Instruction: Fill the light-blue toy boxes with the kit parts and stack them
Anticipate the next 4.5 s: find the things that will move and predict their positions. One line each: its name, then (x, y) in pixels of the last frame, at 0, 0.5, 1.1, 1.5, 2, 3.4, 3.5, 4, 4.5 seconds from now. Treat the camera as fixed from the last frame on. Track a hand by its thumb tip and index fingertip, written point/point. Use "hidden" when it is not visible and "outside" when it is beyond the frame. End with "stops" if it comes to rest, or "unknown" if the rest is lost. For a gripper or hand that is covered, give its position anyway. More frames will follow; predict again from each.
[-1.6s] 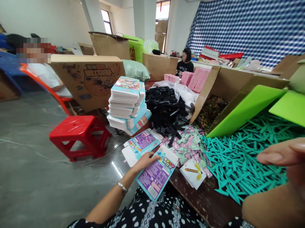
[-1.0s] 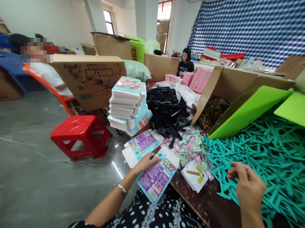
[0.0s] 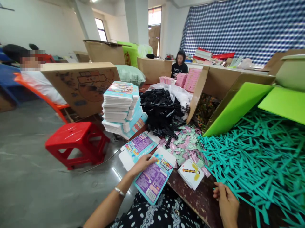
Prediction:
light-blue toy box: (156, 175) (157, 175) (157, 175) (157, 175) (155, 172) (150, 160) (156, 156) (171, 177) (173, 188)
left hand: (158, 158)/(153, 162) (158, 158)/(153, 162) (158, 158)/(152, 162) (158, 157)/(152, 162) (158, 157)/(153, 161) (150, 163)/(147, 153) (156, 157)/(153, 150) (170, 164)/(165, 147) (170, 159)/(167, 163)
right hand: (219, 182)/(214, 184) (218, 181)/(215, 183) (218, 182)/(216, 183) (217, 181)/(215, 183) (216, 178)/(214, 183) (217, 178)/(212, 179) (207, 178)/(205, 165) (185, 168)/(188, 153) (184, 165)/(182, 174)

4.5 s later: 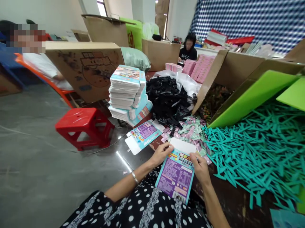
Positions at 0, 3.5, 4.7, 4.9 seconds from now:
light-blue toy box: (176, 172) outside outside hidden
light-blue toy box: (144, 134) (146, 133) (162, 183) (167, 178)
left hand: (175, 146)/(172, 151) (154, 139)/(151, 142) unknown
right hand: (189, 153)/(186, 160) outside (168, 201)/(168, 186) (172, 197)/(164, 181)

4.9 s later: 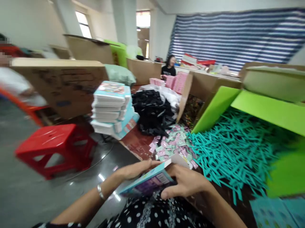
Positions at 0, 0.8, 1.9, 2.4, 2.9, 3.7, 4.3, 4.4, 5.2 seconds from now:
light-blue toy box: (150, 181) (151, 168) (154, 174) (155, 178) (157, 179) (157, 178) (156, 177) (155, 178) (155, 171)
left hand: (159, 167)/(165, 162) (150, 157)/(149, 153) (145, 149)/(147, 156) (145, 147)/(148, 155) (155, 155)/(155, 155) (152, 150)/(154, 156) (151, 159)/(152, 157) (151, 159)/(152, 157) (151, 147)/(151, 145)
right hand: (158, 200)/(151, 189) (155, 156)/(153, 147) (161, 147)/(162, 154) (160, 151)/(165, 156) (158, 158)/(154, 156) (161, 153)/(155, 154) (159, 157)/(155, 158) (159, 157)/(154, 158) (160, 145)/(158, 146)

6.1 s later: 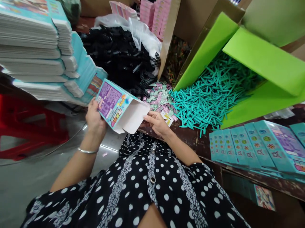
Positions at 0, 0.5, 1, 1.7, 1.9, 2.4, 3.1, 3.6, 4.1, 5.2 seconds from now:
light-blue toy box: (117, 108) (111, 136) (99, 139) (103, 139) (105, 138) (124, 128) (118, 131) (119, 132) (119, 132) (123, 123)
white pickaxe picture card: (166, 118) (166, 118) (166, 118) (162, 119) (163, 120) (148, 109) hidden hidden hidden hidden
black perforated plastic piece: hidden hidden hidden hidden hidden hidden hidden hidden (138, 100) (127, 102)
right hand: (142, 116)/(139, 116) (132, 129)/(135, 129) (159, 124)/(163, 117) (162, 127)/(165, 120) (168, 118)/(168, 120) (154, 105)/(155, 109) (156, 94)/(153, 96) (137, 93)/(137, 87) (139, 90)/(136, 87) (138, 103)/(139, 103)

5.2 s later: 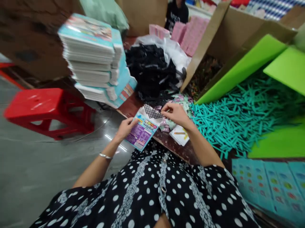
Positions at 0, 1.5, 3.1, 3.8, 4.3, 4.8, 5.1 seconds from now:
light-blue toy box: (143, 129) (146, 134) hidden (135, 135) (146, 135) (144, 143) (147, 143)
black perforated plastic piece: (152, 112) (157, 119) hidden (149, 132) (163, 134) (162, 136) (163, 137)
left hand: (140, 121)/(138, 125) (144, 122)/(144, 127) unknown
right hand: (161, 114)/(163, 115) (162, 115)/(158, 109) (154, 127)/(152, 129) (198, 119)/(195, 119) (166, 135)/(163, 132) (164, 139)/(160, 135) (165, 141)/(161, 136)

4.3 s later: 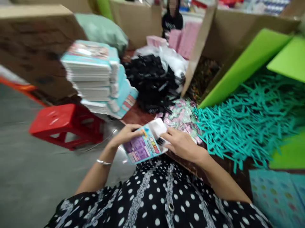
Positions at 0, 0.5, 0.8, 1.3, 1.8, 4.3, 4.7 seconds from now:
light-blue toy box: (144, 143) (143, 152) (145, 152) (132, 142) hidden (141, 142) (142, 141)
black perforated plastic piece: (161, 141) (161, 143) (162, 144) (150, 133) (149, 139) hidden hidden
left hand: (143, 133)/(143, 133) (149, 136)/(148, 139) (150, 137)/(148, 140) (123, 137)/(126, 128) unknown
right hand: (164, 142)/(161, 139) (163, 147)/(159, 142) (164, 148)/(160, 143) (178, 147)/(172, 146) (172, 155)/(166, 157) (235, 113)/(232, 111) (249, 110)/(245, 109)

